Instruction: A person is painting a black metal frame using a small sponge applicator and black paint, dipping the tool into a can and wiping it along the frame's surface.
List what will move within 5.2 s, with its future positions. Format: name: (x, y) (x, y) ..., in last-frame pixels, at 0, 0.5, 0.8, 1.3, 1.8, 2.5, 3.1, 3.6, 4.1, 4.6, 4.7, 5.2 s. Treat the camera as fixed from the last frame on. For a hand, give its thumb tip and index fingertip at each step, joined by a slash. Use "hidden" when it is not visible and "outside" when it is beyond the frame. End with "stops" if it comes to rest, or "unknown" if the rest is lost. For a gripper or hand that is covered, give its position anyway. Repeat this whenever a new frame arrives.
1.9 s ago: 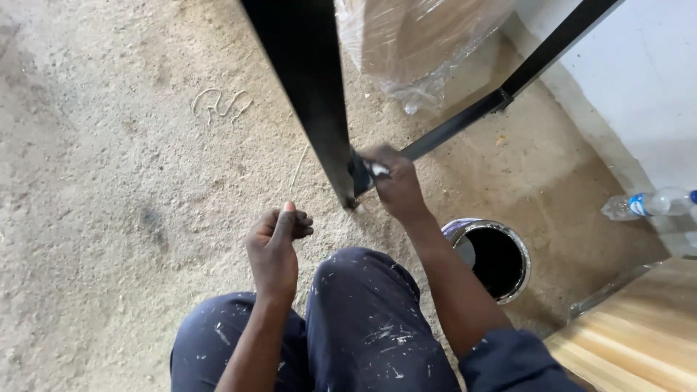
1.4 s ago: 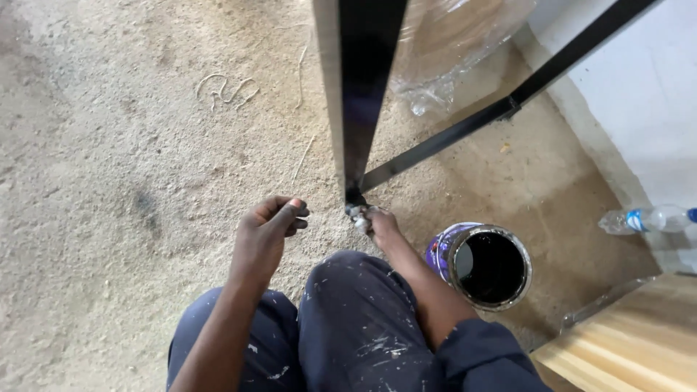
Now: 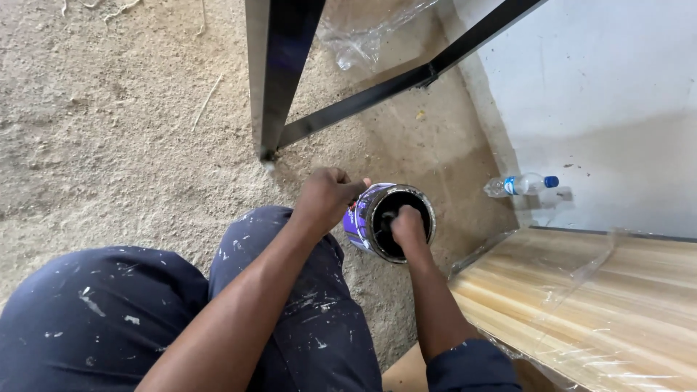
black-stained sponge applicator: (388, 220) (395, 225) (396, 225) (400, 224) (406, 208) (229, 186) (234, 163) (241, 161) (239, 158) stops
left hand: (360, 191)/(354, 200) (364, 184)/(367, 180) (362, 180)/(367, 179) (359, 175)/(362, 175) (323, 144)/(324, 162) (240, 204)/(231, 178) (235, 175)/(234, 167) (236, 172)/(239, 165) (226, 163)/(237, 155) (236, 161)/(236, 150) (225, 161)/(233, 150) (233, 153)/(238, 147)
right hand: (400, 219)/(402, 219) (397, 213)/(399, 214) (404, 212)/(404, 216) (406, 209)/(402, 212) (405, 229)/(405, 193) (249, 183)/(253, 175) (260, 169)/(262, 165) (261, 183)/(262, 180) (260, 190)/(258, 189) (257, 188)/(255, 186) (261, 187)/(257, 183) (271, 191)/(274, 178)

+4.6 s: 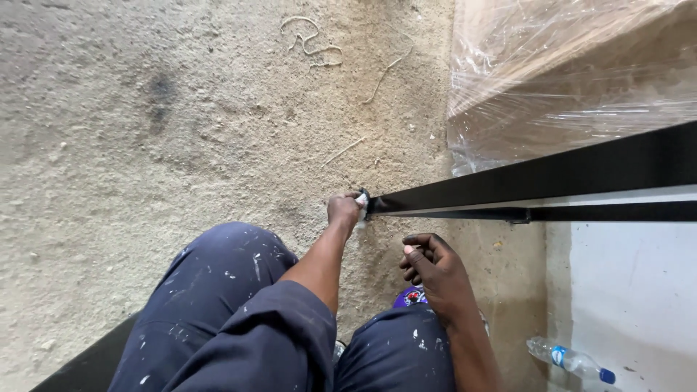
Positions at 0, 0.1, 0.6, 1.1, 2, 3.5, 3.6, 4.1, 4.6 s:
black-stained sponge applicator: (364, 204) (364, 202) (361, 202) (361, 206) (484, 120) (405, 217) (440, 230) (549, 318) outside
left hand: (357, 204)/(361, 195) (349, 198)/(360, 193) (354, 194)/(360, 193) (355, 198)/(358, 204) (487, 111)/(501, 105) (400, 217)/(408, 210) (435, 213)/(445, 216) (505, 333)/(539, 318) (485, 299)/(480, 299)
right hand: (411, 252)/(404, 247) (412, 252)/(406, 245) (430, 265)/(429, 252) (425, 257)/(427, 240) (430, 260)/(420, 256) (465, 260)/(458, 254) (470, 266)/(465, 256) (558, 335)/(543, 314) outside

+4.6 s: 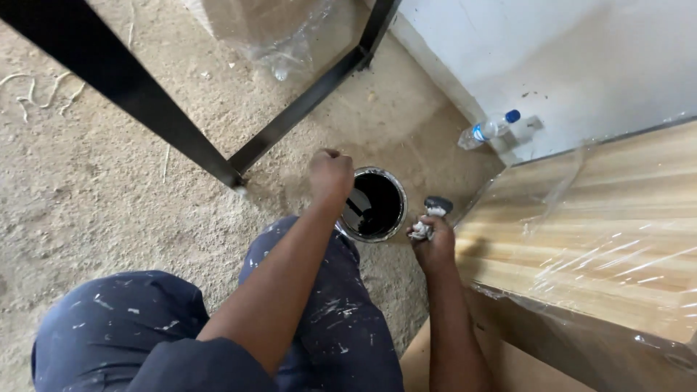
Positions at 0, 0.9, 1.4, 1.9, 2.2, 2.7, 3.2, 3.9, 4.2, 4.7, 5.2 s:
black-stained sponge applicator: (433, 213) (408, 240) (413, 215) (415, 214) (412, 209) (503, 154) (485, 18) outside hidden hidden hidden
purple can of black paint: (368, 205) (373, 203) (362, 211) (364, 205) (361, 200) (388, 178) (196, 249) hidden hidden hidden hidden
left hand: (341, 154)/(340, 157) (343, 179)/(340, 173) (339, 190)/(340, 198) (337, 182)/(339, 191) (334, 193)/(337, 201) (331, 191)/(323, 192) outside unknown
right hand: (423, 216)/(431, 215) (410, 226)/(394, 234) (405, 213)/(412, 210) (405, 217)/(409, 210) (403, 211)/(407, 205) (482, 143)/(487, 132) (428, 29)/(405, 28) (302, 242)/(310, 189) unknown

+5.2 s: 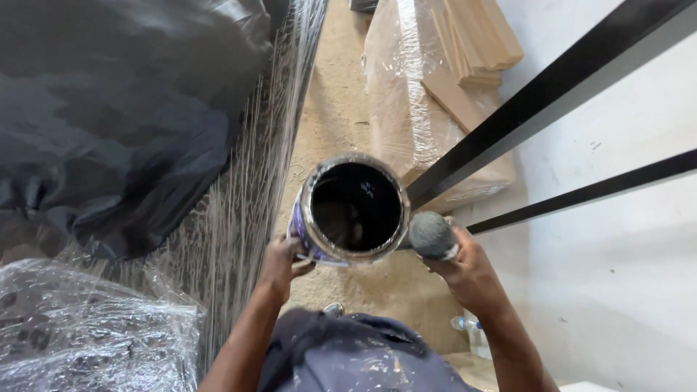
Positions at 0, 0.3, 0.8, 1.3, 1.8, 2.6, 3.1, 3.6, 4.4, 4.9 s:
black-stained sponge applicator: (432, 236) (416, 189) (422, 64) (478, 33) (531, 42) (553, 123) (542, 197) (531, 197) (545, 179) (492, 201)
purple can of black paint: (350, 212) (364, 153) (392, 96) (465, 74) (505, 101) (518, 166) (501, 212) (490, 208) (494, 197) (498, 199)
left hand: (301, 245)/(308, 239) (316, 181)/(319, 182) (349, 108)/(353, 112) (414, 76)/(420, 89) (459, 78)/(456, 81) (490, 126)/(492, 133) (495, 174)/(490, 184) (470, 174)/(472, 181) (483, 168)/(486, 176) (488, 167)/(491, 179)
right hand: (417, 258)/(419, 233) (413, 201)/(409, 184) (435, 48)/(429, 70) (477, 48)/(494, 37) (537, 39)/(538, 55) (556, 120)/(562, 141) (547, 195)/(543, 208) (537, 197)/(532, 208) (547, 177)/(545, 183) (499, 206)/(491, 209)

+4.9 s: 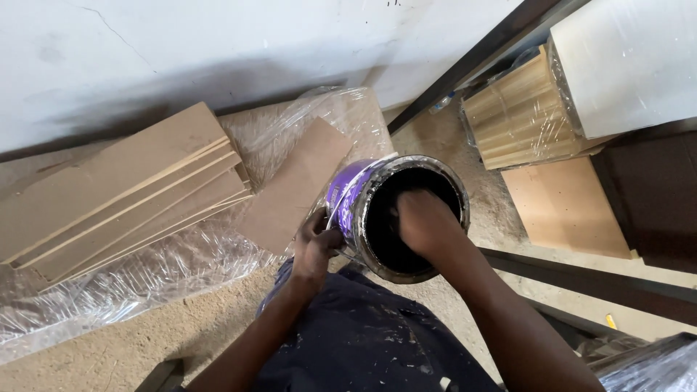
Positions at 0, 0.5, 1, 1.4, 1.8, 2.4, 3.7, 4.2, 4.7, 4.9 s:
black-stained sponge applicator: (394, 218) (421, 237) (422, 229) (412, 229) (400, 211) (368, 185) outside outside outside (672, 5)
purple can of black paint: (397, 217) (394, 226) (395, 214) (387, 210) (362, 189) (296, 163) hidden hidden hidden hidden
left hand: (340, 240)/(342, 211) (341, 246)/(340, 218) (347, 237)/(342, 212) (341, 232)/(333, 210) (324, 223)/(325, 216) (275, 206)/(276, 204) (597, 134)/(617, 119) (608, 127)/(592, 118) (541, 122)/(532, 116) (535, 113)/(540, 107)
right hand: (408, 211)/(408, 218) (421, 219)/(410, 224) (427, 213)/(418, 211) (413, 211)/(405, 212) (404, 187)/(395, 191) (377, 164)/(371, 176) outside outside outside (674, 17)/(669, 15)

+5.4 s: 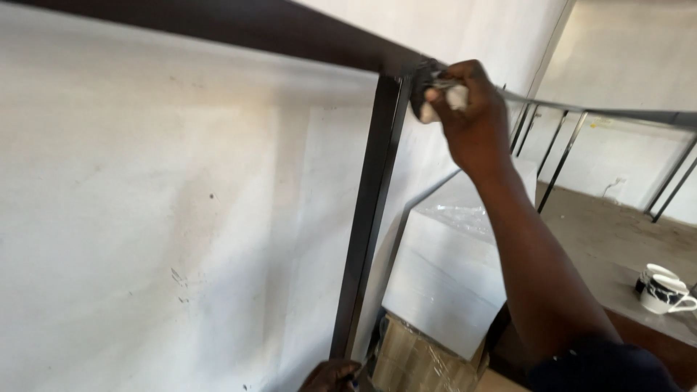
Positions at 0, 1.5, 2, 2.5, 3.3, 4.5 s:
black-stained sponge applicator: (431, 91) (295, 45) (406, 26) (191, 8) (270, 18) hidden
right hand: (421, 98)/(437, 89) (303, 34)/(305, 37) (408, 22)/(405, 11) (165, 3)/(173, 3) (265, 10)/(275, 7) unknown

